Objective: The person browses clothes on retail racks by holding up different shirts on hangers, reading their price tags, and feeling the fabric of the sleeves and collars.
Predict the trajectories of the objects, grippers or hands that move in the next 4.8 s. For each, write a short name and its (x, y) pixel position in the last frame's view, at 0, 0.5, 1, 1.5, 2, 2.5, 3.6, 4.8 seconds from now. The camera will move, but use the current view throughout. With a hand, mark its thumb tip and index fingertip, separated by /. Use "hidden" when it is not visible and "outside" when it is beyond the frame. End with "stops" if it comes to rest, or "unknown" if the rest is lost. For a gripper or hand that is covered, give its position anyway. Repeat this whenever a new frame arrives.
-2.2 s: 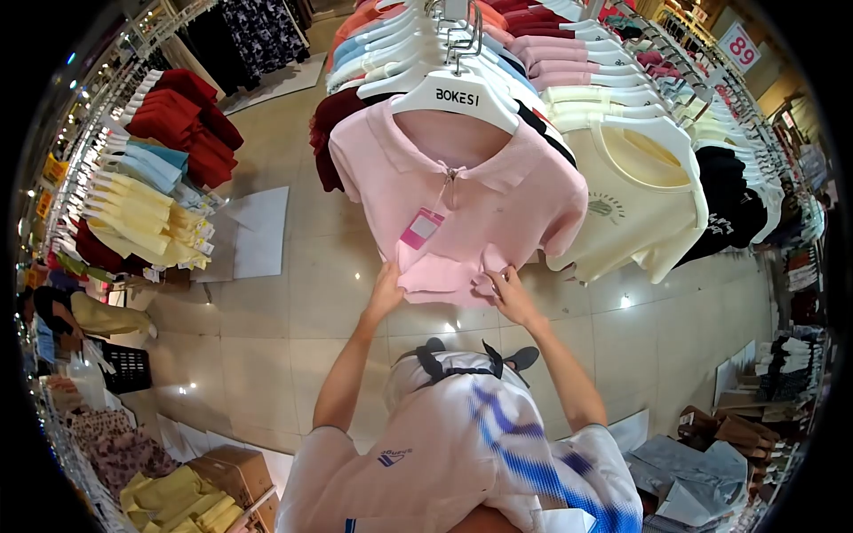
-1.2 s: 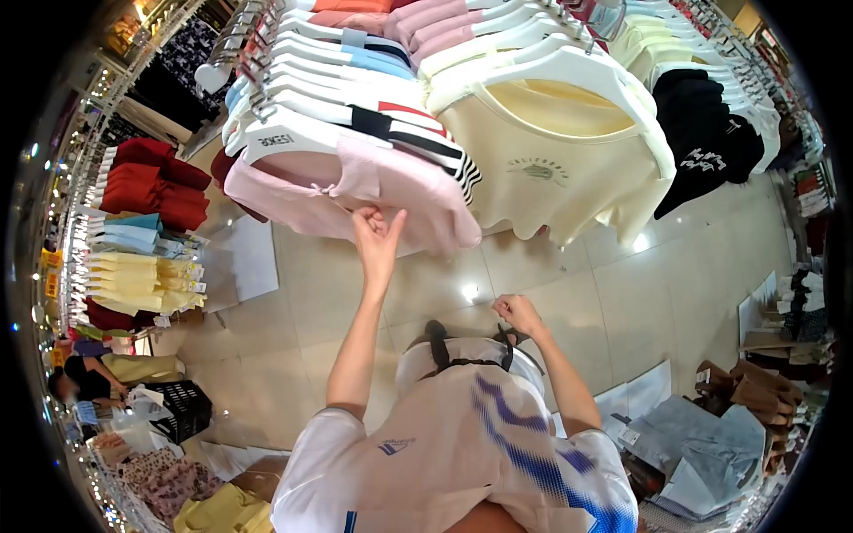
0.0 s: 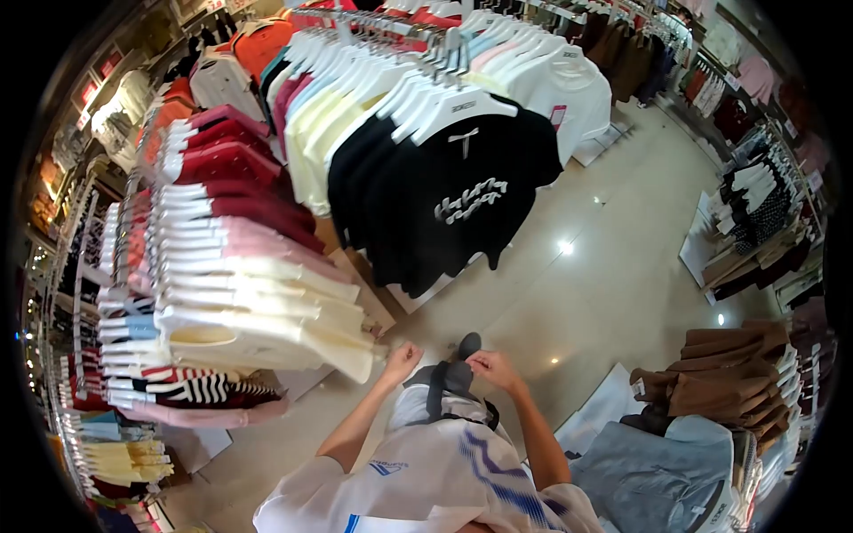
coral polo shirt on hanger: hidden hidden hidden hidden (432, 12) (432, 12) (432, 12) (406, 22)
left hand: (423, 349)/(417, 355) (532, 247)/(527, 255) (588, 180)/(581, 185) (589, 169)/(585, 173) (586, 180)/(581, 182) (531, 72)/(536, 79) (453, 23)/(454, 28) (449, 29)/(449, 32)
right hand: (472, 363)/(470, 361) (568, 249)/(564, 249) (620, 144)/(623, 130) (606, 115)/(601, 113) (595, 79)/(593, 82) (550, 61)/(552, 63) (468, 28)/(469, 31) (395, 33)/(395, 35)

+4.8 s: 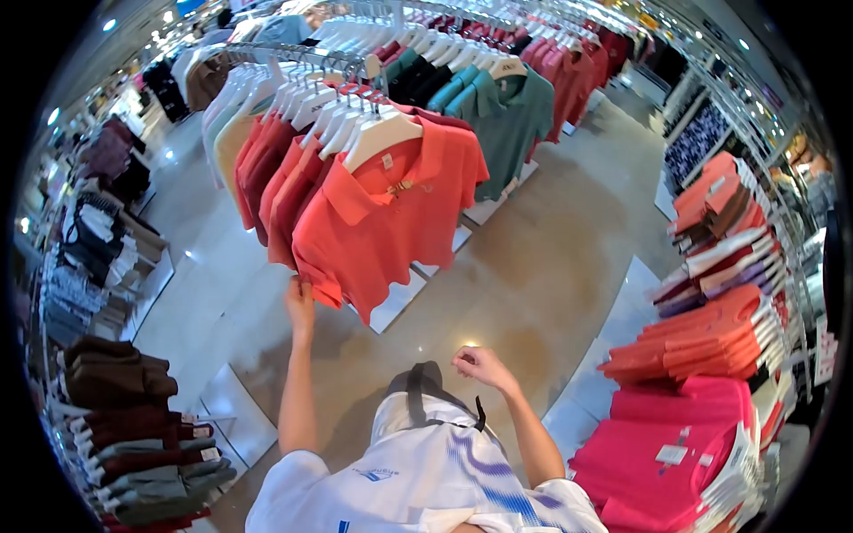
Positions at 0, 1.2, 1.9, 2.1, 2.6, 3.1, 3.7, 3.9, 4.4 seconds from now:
coral polo shirt on hanger: (386, 220) (407, 182) (446, 169) (456, 164) (550, 133) (555, 127) (524, 143) (523, 146) (500, 160)
left hand: (305, 276)/(308, 282) (333, 311)/(327, 316) (423, 318)/(420, 325) (438, 308)/(436, 316) (468, 176)/(456, 161) (463, 151)/(444, 155) (447, 140)/(422, 152) (459, 137)/(434, 150) (458, 118)/(432, 114)
right hand: (456, 359)/(457, 363) (456, 139)/(449, 118) (453, 142)/(449, 131) (457, 133)/(450, 124) (516, 128)/(508, 117) (530, 125)/(517, 114) (505, 120)/(499, 131) (512, 129)/(498, 132) (483, 203)/(472, 203)

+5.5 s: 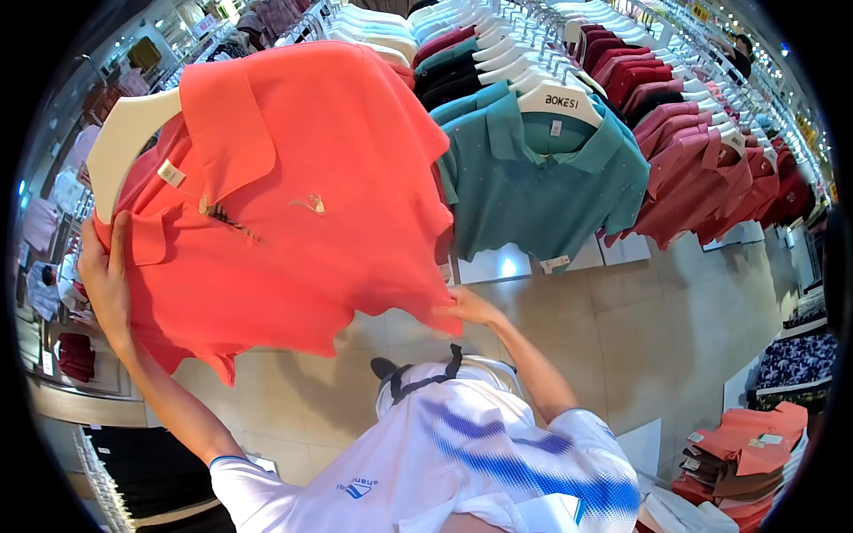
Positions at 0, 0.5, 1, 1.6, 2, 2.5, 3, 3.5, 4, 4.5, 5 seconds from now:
coral polo shirt on hanger: (287, 220) (276, 213) (264, 259) (313, 284) (311, 280) (319, 238) (332, 226) (340, 216) (365, 217) (354, 222) (352, 215)
left hand: (118, 213)/(111, 219) (106, 225)/(100, 225) (111, 279)/(101, 278) (230, 260)/(206, 259) (257, 229)/(227, 228) (262, 191)/(240, 191) (263, 199)/(241, 185) (249, 227)/(227, 219) (365, 332)/(358, 334) (419, 290)/(395, 264) (394, 256)/(392, 258)
right hand: (435, 312)/(431, 300) (440, 303)/(437, 295) (441, 307)/(445, 315) (498, 222)/(489, 210) (401, 230)/(400, 200) (367, 183)/(371, 164) (415, 226)/(418, 206) (417, 257)/(422, 252) (424, 265)/(428, 255) (406, 285)/(408, 278) (433, 271)/(418, 251)

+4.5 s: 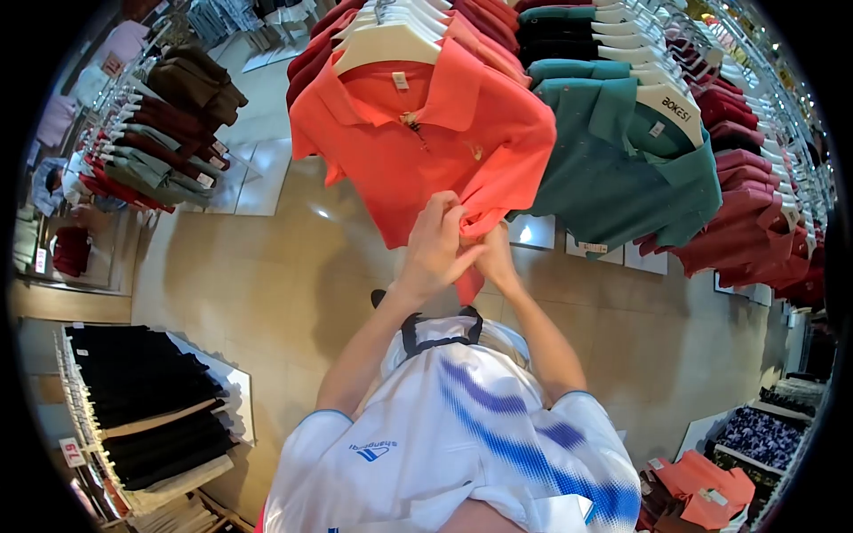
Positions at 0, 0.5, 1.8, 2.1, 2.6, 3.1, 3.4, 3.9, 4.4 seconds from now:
coral polo shirt on hanger: (424, 149) (429, 142) (425, 145) (426, 144) (424, 145) (389, 136) (377, 130) (364, 125) (346, 132)
left hand: (481, 246)/(467, 211) (464, 201)/(459, 202) (455, 222)/(449, 213) (483, 223)/(478, 218) (504, 247)/(493, 249) (328, 141)/(315, 134) (307, 98)/(284, 73) (300, 140)/(299, 133) (278, 169)/(279, 167)
right hand: (461, 234)/(464, 227) (507, 232)/(491, 203) (538, 210)/(533, 204) (532, 216)/(527, 209) (551, 202)/(545, 200) (468, 90)/(487, 55) (441, 75)/(449, 43) (430, 76)/(443, 44) (465, 91)/(482, 72)

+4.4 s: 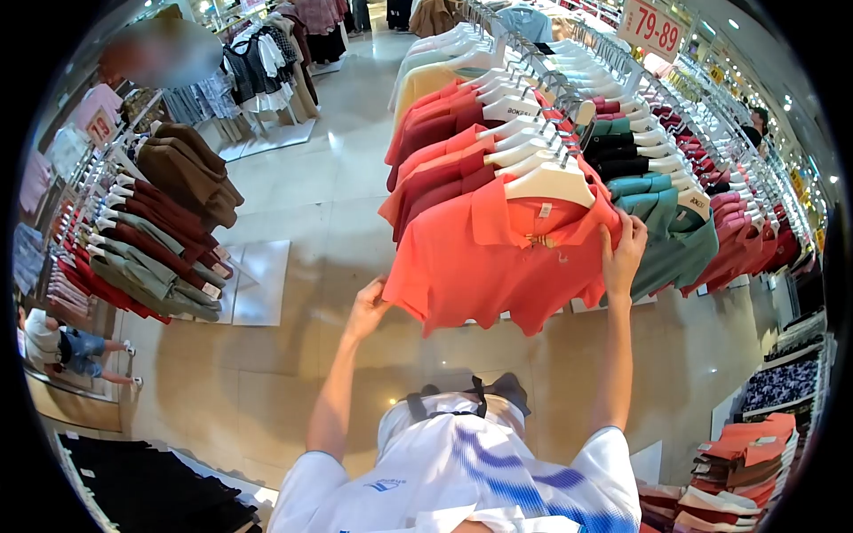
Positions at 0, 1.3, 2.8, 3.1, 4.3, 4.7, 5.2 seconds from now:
coral polo shirt on hanger: (507, 260) (490, 257) (484, 252) (485, 252) (493, 249) stops
left hand: (399, 295)/(400, 293) (382, 273)/(381, 282) (397, 299)/(397, 299) (381, 288)/(385, 281) (398, 274)/(404, 269) (388, 257)/(402, 250) (387, 252)/(401, 247)
right hand: (607, 225)/(621, 212) (440, 273)/(433, 271) (452, 254)/(438, 249) (451, 255)/(439, 251) (436, 260)/(432, 262) (433, 275)/(437, 269) (455, 279)/(446, 279)

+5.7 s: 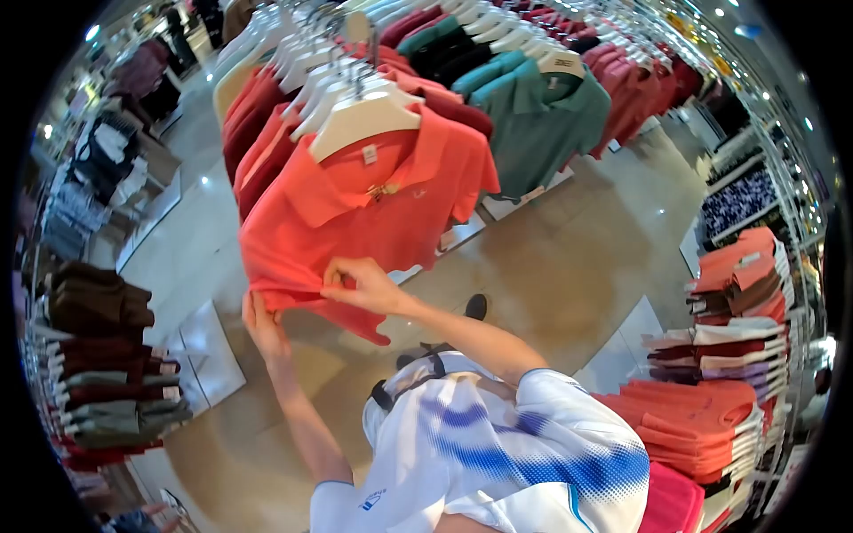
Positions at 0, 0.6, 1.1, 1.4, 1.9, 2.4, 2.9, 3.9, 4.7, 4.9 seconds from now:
coral polo shirt on hanger: (367, 220) (375, 207) (397, 207) stops
teal polo shirt with price tag: (540, 127) (540, 127) (540, 127) (509, 134) (516, 132) (570, 116) (589, 110) (584, 114) (597, 114) (601, 114)
left hand: (253, 293)/(257, 285) (298, 311)/(277, 305) (500, 250)/(494, 258) (534, 247)/(529, 254) (538, 242)/(533, 248) (586, 185)/(572, 179) (588, 179)/(588, 179) (590, 209)/(581, 186) (597, 143)/(597, 150) (597, 139)/(599, 146)
right hand: (329, 283)/(334, 281) (387, 292)/(386, 278) (555, 208)/(551, 209) (558, 171)/(563, 163) (548, 184)/(541, 188) (573, 167)/(568, 170) (598, 164)/(588, 160) (602, 159)/(591, 157) (611, 171)/(608, 161) (614, 167)/(614, 155)

